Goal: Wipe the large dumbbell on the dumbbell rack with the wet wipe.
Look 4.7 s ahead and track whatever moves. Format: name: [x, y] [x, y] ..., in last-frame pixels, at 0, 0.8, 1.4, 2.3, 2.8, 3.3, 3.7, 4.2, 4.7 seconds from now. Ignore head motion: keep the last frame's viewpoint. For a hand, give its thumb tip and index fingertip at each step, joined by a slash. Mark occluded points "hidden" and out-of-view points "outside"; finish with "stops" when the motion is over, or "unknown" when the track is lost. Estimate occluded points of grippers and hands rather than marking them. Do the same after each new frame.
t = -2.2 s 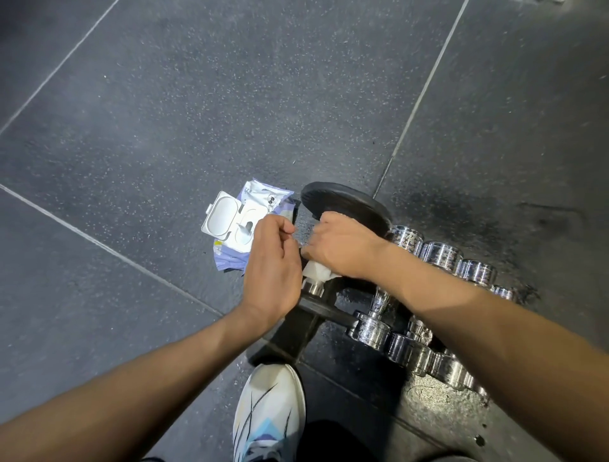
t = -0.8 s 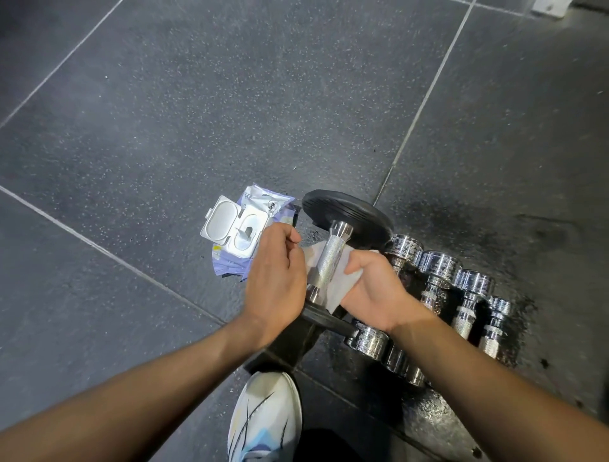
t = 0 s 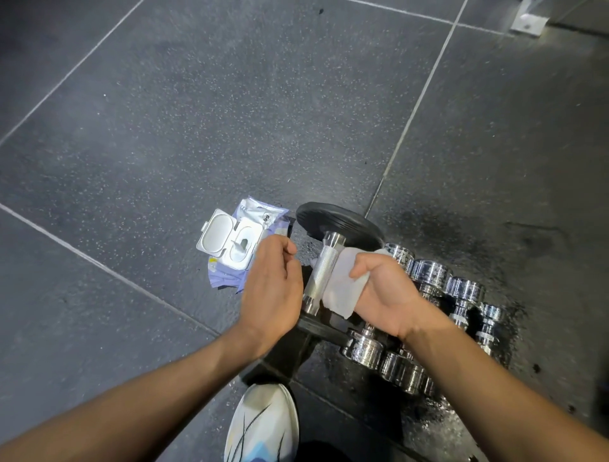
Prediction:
white wet wipe: [346, 280] [338, 288] [343, 280] [350, 283] [355, 283] [367, 250] [327, 273] [313, 298] [321, 282]
left hand: [287, 261]/[294, 254] [306, 262]/[311, 245] [301, 261]/[306, 247] [300, 245]/[306, 252] [299, 245]/[305, 253] [294, 244]/[302, 252] [294, 243]/[302, 250] [292, 243]/[300, 252] [298, 244]/[306, 252]
right hand: [346, 277]/[323, 257] [330, 299]/[308, 286] [337, 296]/[312, 266] [354, 301]/[330, 265] [362, 299]/[337, 263] [362, 266]/[342, 224] [350, 292]/[310, 271] [314, 284]/[302, 280] [328, 281]/[309, 273]

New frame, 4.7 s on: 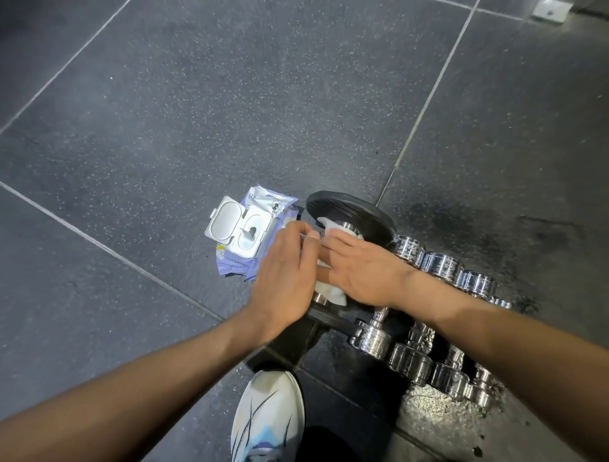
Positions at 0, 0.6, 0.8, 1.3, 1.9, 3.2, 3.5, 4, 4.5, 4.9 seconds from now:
white wet wipe: [329, 271] [345, 268] [367, 295] [338, 256] [335, 269] [330, 280] [332, 279] [336, 262] [336, 272] [337, 263]
right hand: [337, 271]/[318, 263] [389, 294]/[331, 268] [413, 305]/[359, 277] [375, 283]/[333, 241] [363, 297]/[318, 262] [376, 310]/[319, 281] [382, 304]/[325, 277] [370, 289]/[321, 258] [363, 297]/[312, 276] [349, 290]/[310, 273]

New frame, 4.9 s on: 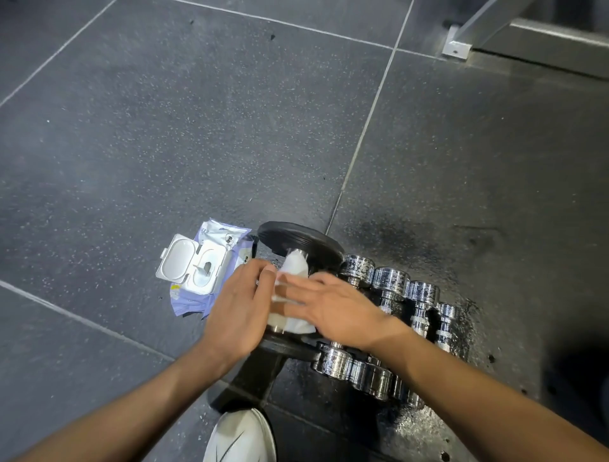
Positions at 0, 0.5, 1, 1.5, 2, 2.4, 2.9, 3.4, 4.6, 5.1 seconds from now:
white wet wipe: [292, 290] [293, 288] [287, 280] [285, 289] [308, 284] [295, 283] [314, 304] [294, 311] [307, 303] [294, 309]
left hand: [267, 267]/[278, 277] [268, 267]/[279, 276] [266, 270]/[277, 275] [266, 269]/[274, 276] [266, 268]/[273, 275] [267, 269]/[274, 274] [261, 267]/[267, 279] [257, 265]/[267, 275] [248, 267]/[261, 274] [254, 266]/[265, 275]
right hand: [307, 315]/[266, 303] [278, 314]/[263, 294] [323, 302]/[283, 270] [286, 280]/[274, 276] [314, 310]/[300, 264] [292, 298]/[277, 279] [323, 318]/[302, 297] [290, 327]/[276, 304] [320, 305]/[298, 306] unknown

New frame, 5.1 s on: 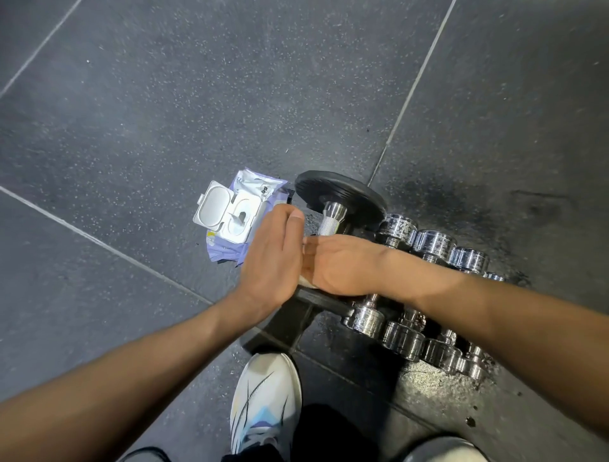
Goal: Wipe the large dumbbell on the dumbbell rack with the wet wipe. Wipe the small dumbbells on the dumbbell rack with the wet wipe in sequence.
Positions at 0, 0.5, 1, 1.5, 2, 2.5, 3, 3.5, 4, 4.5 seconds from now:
white wet wipe: [330, 264] [317, 268] [341, 288] [342, 283] [438, 237] [400, 232] [374, 295] [397, 248] [364, 343] [422, 297]

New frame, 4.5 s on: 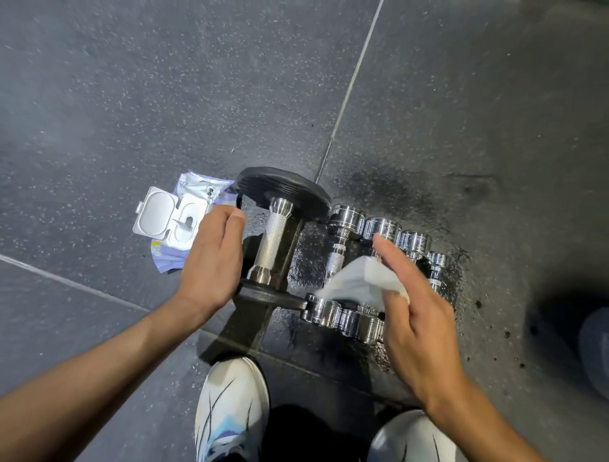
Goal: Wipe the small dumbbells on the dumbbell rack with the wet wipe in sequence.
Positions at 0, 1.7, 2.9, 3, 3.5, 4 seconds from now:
white wet wipe: [364, 281] [325, 274] [325, 299] [325, 300] [344, 252] [325, 275]
right hand: [394, 286]/[378, 239] [330, 289]/[319, 272] [324, 292]/[317, 297] [325, 297]/[316, 297] [352, 256]/[339, 252] [344, 305]/[320, 275]

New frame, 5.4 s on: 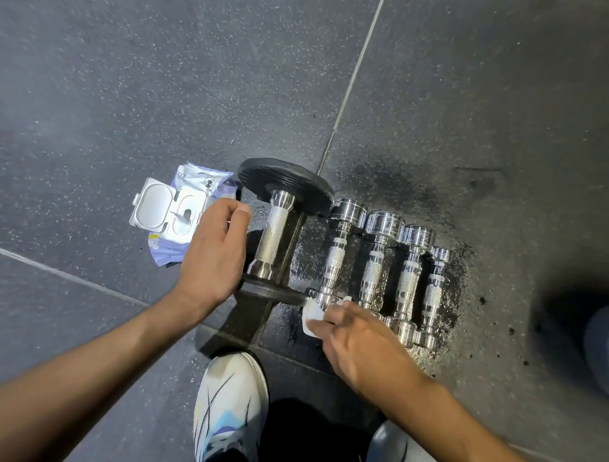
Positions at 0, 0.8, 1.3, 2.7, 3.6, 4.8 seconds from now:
white wet wipe: [316, 316] [304, 324] [340, 252] [350, 206] [345, 211] [335, 222]
right hand: [333, 359]/[319, 340] [316, 346]/[302, 338] [347, 238]/[338, 241] [347, 237]/[353, 191] [340, 245]/[348, 195] [354, 267]/[351, 223]

